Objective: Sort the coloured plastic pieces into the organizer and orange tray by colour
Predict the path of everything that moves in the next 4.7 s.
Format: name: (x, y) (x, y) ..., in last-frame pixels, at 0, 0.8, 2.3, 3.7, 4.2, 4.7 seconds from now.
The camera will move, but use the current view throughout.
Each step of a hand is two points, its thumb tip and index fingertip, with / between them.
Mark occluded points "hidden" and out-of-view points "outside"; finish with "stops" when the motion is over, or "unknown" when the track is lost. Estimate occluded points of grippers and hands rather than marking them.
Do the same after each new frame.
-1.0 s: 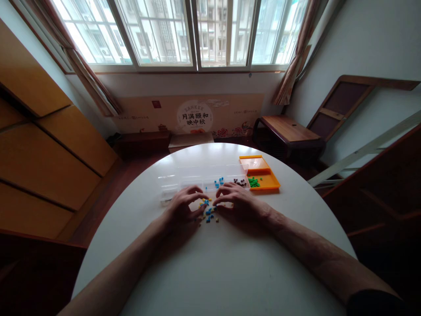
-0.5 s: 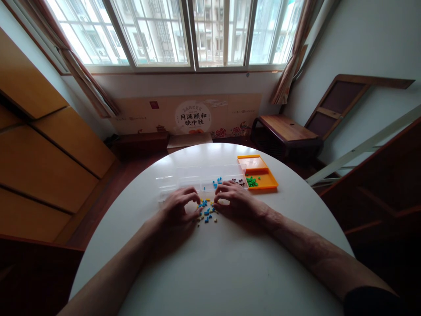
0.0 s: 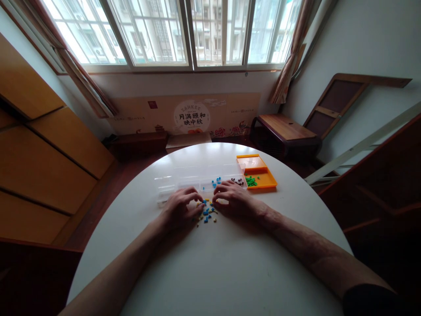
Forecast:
small blue plastic piece: (214, 201) (218, 185) hidden hidden hidden hidden
small blue plastic piece: hidden (200, 205) (211, 202) hidden hidden hidden
left hand: (203, 205)/(202, 204) (200, 205)/(199, 205) (209, 202)/(210, 204) (193, 210)/(193, 209) (196, 209)/(197, 208) (198, 207)/(198, 207)
right hand: (214, 203)/(214, 205) (219, 189)/(216, 187) (213, 204)/(213, 203) (221, 186)/(218, 185) stops

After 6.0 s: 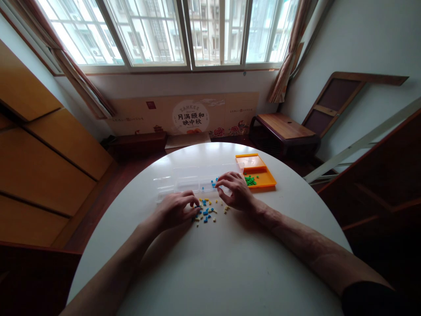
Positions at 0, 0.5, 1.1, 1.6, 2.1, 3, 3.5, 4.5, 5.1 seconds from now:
small blue plastic piece: (199, 206) (202, 202) (209, 204) (209, 200) (214, 185) hidden hidden hidden hidden
small blue plastic piece: hidden hidden hidden hidden (205, 201) (208, 201) (217, 182) hidden hidden
small blue plastic piece: hidden hidden hidden hidden hidden hidden (207, 202) (209, 202) (217, 181)
left hand: (198, 208)/(198, 207) (201, 203)/(199, 203) (208, 206)/(209, 206) (206, 204)/(208, 204) (204, 202)/(205, 202) (207, 204)/(206, 206) (205, 203)/(205, 205) (207, 204)/(207, 206) (203, 214)/(203, 212)
right hand: (218, 189)/(216, 190) (214, 199)/(211, 198) (210, 205)/(210, 204) (211, 202)/(210, 202) (216, 188)/(215, 187) (210, 202)/(211, 203) (218, 184)/(218, 183) (210, 204)/(210, 203) (219, 183)/(218, 183)

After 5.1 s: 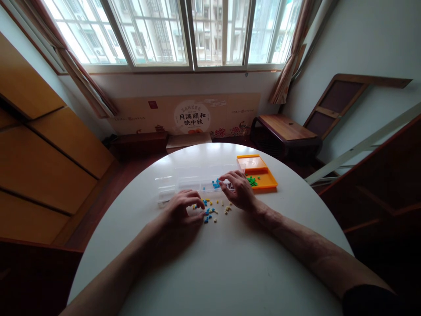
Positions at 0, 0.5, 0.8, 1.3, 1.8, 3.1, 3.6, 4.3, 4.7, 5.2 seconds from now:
small blue plastic piece: hidden (206, 213) (207, 204) (209, 201) (216, 184) hidden hidden hidden hidden hidden
small blue plastic piece: hidden hidden hidden hidden hidden (206, 196) (209, 200) (220, 182) hidden hidden
left hand: (205, 213)/(204, 211) (206, 215)/(205, 214) (205, 205)/(205, 206) (206, 203)/(207, 203) (201, 200)/(202, 200) (204, 198)/(205, 198) (207, 202)/(208, 202) (203, 204)/(204, 204) (207, 205)/(205, 207) (209, 205)/(208, 206)
right hand: (220, 183)/(220, 183) (220, 186)/(219, 184) (215, 195)/(214, 194) (211, 203)/(211, 201) (218, 187)/(217, 185) (213, 204)/(209, 199) (212, 203)/(210, 201) (221, 184)/(220, 185) (221, 188)/(218, 187) (219, 190)/(216, 189)

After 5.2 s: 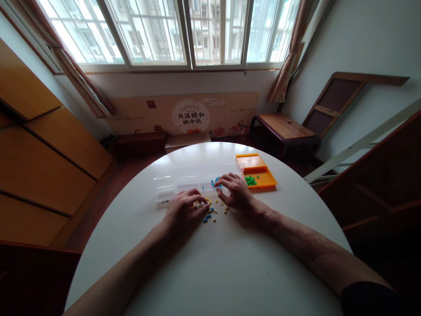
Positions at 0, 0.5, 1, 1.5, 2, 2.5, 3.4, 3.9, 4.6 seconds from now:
small blue plastic piece: (209, 205) (209, 200) (210, 201) (217, 185) hidden hidden hidden hidden hidden
small blue plastic piece: hidden hidden hidden (202, 208) (202, 208) (203, 206) (210, 201) (219, 181) hidden
left hand: (208, 205)/(207, 206) (207, 201)/(207, 202) (208, 202)/(208, 203) (198, 198)/(199, 200) (199, 205)/(202, 205) (201, 203)/(202, 205) (207, 202)/(208, 203) (204, 201)/(204, 202) (204, 201)/(203, 203)
right hand: (217, 189)/(215, 188) (212, 202)/(211, 199) (213, 203)/(212, 204) (218, 185)/(218, 187) (219, 187)/(217, 187) (217, 189)/(216, 190) (212, 202)/(212, 204) (219, 182)/(220, 183) (219, 187)/(217, 186)

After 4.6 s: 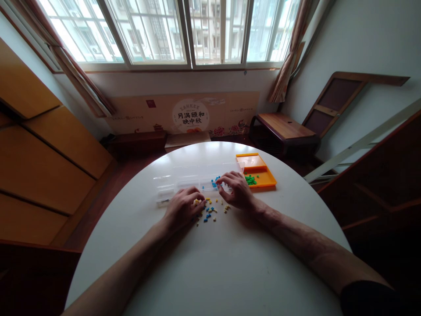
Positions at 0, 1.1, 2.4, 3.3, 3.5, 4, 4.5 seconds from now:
small blue plastic piece: (205, 203) (212, 194) hidden hidden hidden hidden hidden
small blue plastic piece: hidden hidden (202, 196) (210, 201) (213, 194) (219, 180) hidden
small blue plastic piece: hidden hidden hidden hidden hidden (205, 206) (206, 198)
right hand: (220, 186)/(217, 186) (214, 194)/(214, 195) (215, 194)/(215, 195) (213, 203)/(213, 203) (215, 195)/(215, 196) (221, 183)/(219, 181) (215, 195)/(213, 195)

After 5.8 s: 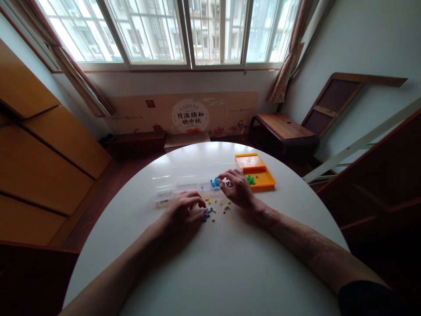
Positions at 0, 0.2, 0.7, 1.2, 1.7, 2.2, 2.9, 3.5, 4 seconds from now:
small blue plastic piece: hidden (207, 209) (204, 198) (209, 201) (212, 193) (218, 181) hidden hidden hidden
small blue plastic piece: hidden hidden hidden hidden (211, 209) (211, 209) (212, 209) (209, 201) (209, 200)
left hand: (205, 210)/(205, 211) (205, 211)/(205, 212) (202, 199)/(204, 200) (206, 202)/(204, 202) (206, 203)/(203, 203) (208, 211)/(212, 210) (210, 209)/(210, 209) (208, 200)/(207, 201) (207, 202)/(207, 201)
right hand: (220, 181)/(218, 181) (219, 184)/(217, 183) (213, 197)/(212, 198) (211, 202)/(212, 203) (213, 194)/(214, 195) (220, 184)/(218, 183) (219, 186)/(216, 186) (211, 202)/(210, 201) (211, 202)/(210, 200)

